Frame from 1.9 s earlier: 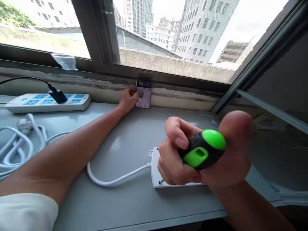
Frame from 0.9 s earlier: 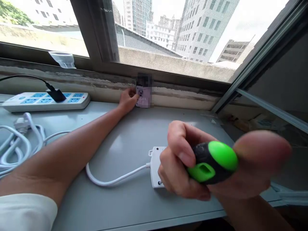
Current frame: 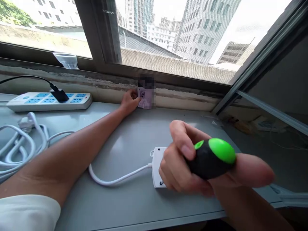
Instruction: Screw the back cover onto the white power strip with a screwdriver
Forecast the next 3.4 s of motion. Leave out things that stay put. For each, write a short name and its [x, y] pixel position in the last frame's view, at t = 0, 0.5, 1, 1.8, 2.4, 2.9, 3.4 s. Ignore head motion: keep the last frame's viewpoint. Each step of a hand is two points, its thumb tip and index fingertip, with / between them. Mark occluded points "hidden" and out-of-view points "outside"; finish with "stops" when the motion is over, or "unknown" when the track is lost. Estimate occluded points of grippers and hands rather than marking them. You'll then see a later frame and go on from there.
green and black screwdriver: [202, 160] [206, 170] [195, 162] [198, 156] [200, 155] stops

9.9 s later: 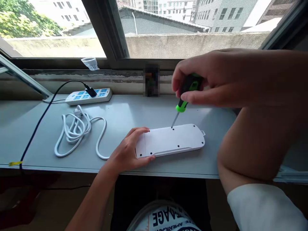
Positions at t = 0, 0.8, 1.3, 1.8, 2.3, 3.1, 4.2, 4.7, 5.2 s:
green and black screwdriver: [183, 103] [185, 112] [180, 119] [154, 109] [142, 114] hidden hidden hidden [135, 121]
white power strip with screw-on back cover: [169, 141] [166, 139] [167, 140] [167, 140] [167, 140] [160, 146] [161, 144] [162, 145] [166, 141]
left hand: [151, 155]/[149, 132] [148, 153]/[145, 131] [148, 153]/[146, 130] [149, 156]/[144, 129] [150, 156]/[133, 120] [148, 154]/[137, 124] [148, 154]/[135, 125] [148, 154]/[136, 124] [149, 155]/[131, 120]
right hand: [188, 92]/[189, 92] [185, 110]/[179, 108] [178, 121]/[177, 117] [158, 107]/[151, 105] [142, 111]/[137, 111] [99, 111]/[108, 114] [112, 100]/[113, 106] [106, 110]/[109, 107] [119, 108]/[116, 103]

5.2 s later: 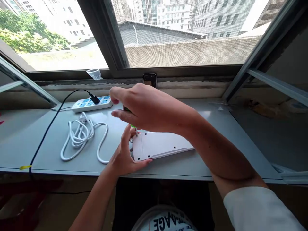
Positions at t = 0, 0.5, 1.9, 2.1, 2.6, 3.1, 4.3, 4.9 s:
green and black screwdriver: [132, 125] [139, 118] [180, 106] [186, 103] [176, 110] [170, 114] hidden [181, 107]
left hand: [148, 158]/[131, 125] [149, 158]/[132, 123] [149, 157]/[149, 135] [148, 157]/[146, 134] [148, 157]/[145, 135] [149, 157]/[144, 134] stops
right hand: [117, 115]/[116, 110] [136, 110]/[124, 105] [184, 97]/[175, 98] [189, 93]/[178, 95] [178, 103]/[171, 103] [169, 113]/[159, 105] unknown

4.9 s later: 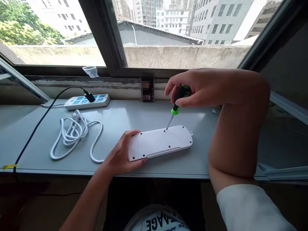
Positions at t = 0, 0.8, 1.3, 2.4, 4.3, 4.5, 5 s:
green and black screwdriver: [176, 108] [194, 102] [184, 122] [181, 134] hidden [184, 125] [199, 108]
right hand: [179, 105]/[169, 101] [200, 97]/[191, 95] [180, 118]/[179, 116] [184, 132]/[171, 131] unknown

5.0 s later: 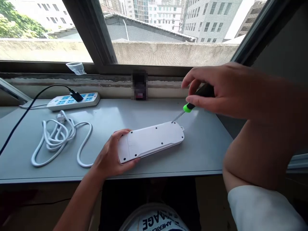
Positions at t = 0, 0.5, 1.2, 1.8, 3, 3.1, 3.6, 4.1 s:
green and black screwdriver: [191, 105] [191, 103] [188, 102] stops
right hand: [187, 101]/[182, 96] [189, 97]/[186, 92] [185, 99]/[182, 94] [176, 96]/[180, 92] [179, 98]/[181, 94] [181, 97]/[180, 95] [184, 105]/[178, 97] [180, 95]/[185, 94]

